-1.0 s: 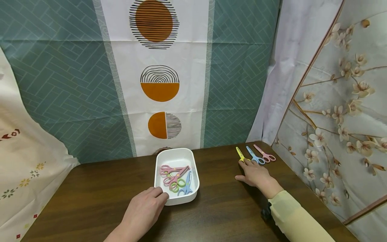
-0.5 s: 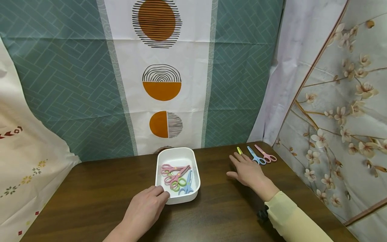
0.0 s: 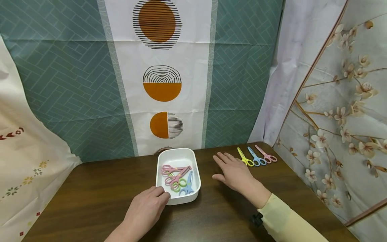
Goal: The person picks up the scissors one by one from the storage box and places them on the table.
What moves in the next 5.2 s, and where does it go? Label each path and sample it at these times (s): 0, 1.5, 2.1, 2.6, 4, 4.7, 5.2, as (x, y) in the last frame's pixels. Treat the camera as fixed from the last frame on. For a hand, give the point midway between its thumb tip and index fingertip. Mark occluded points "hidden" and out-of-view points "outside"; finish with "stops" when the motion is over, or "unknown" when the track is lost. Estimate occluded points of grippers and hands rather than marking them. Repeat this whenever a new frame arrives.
right hand: (213, 167) (180, 184) (180, 190) stops

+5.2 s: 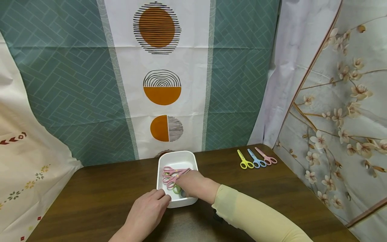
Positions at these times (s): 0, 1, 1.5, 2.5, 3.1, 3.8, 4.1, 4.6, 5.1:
blue scissors: hidden (184, 190) (183, 188) (183, 187) (182, 186) (186, 176) (191, 172) (202, 169) (214, 171)
right hand: (183, 191) (180, 189) (181, 192) (178, 193) (179, 193) (182, 186) (188, 181) (200, 179) (212, 181)

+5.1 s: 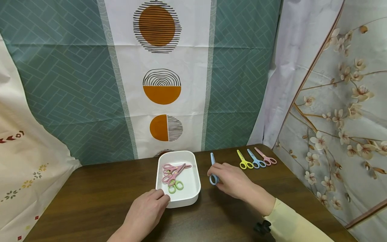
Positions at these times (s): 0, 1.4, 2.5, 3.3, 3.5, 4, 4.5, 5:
blue scissors: (214, 171) (223, 189) (223, 187) (224, 188) (224, 188) (224, 187) (223, 183) (224, 175)
right hand: (212, 181) (223, 199) (221, 202) (220, 209) (220, 209) (220, 209) (219, 203) (219, 194)

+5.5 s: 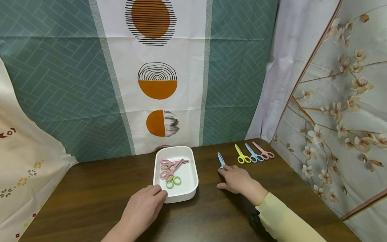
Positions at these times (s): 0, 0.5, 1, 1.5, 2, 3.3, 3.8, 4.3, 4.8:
blue scissors: (223, 163) (224, 158) (226, 156) stops
right hand: (217, 179) (218, 172) (219, 169) (220, 169) (222, 169) (219, 166) (207, 164) (196, 165) (189, 167)

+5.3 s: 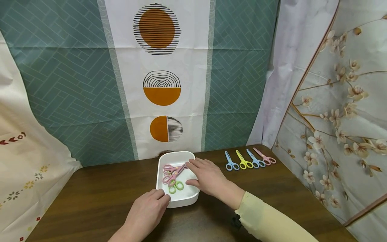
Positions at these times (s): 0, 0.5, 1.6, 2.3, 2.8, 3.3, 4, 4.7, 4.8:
right hand: (184, 173) (176, 177) (167, 181) (167, 188) (168, 190) (170, 188) (169, 189) (172, 189) (172, 188)

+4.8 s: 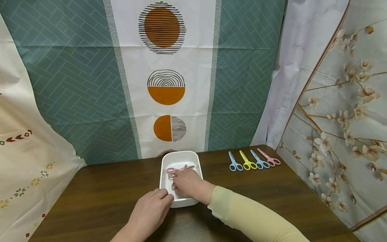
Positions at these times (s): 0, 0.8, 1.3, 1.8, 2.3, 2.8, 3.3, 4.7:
pink scissors: (181, 177) (182, 178) (182, 178) (183, 176) (184, 173) (191, 171) (202, 169) (223, 190)
right hand: (175, 188) (175, 186) (175, 186) (174, 184) (176, 184) (184, 181) (196, 179) (220, 202)

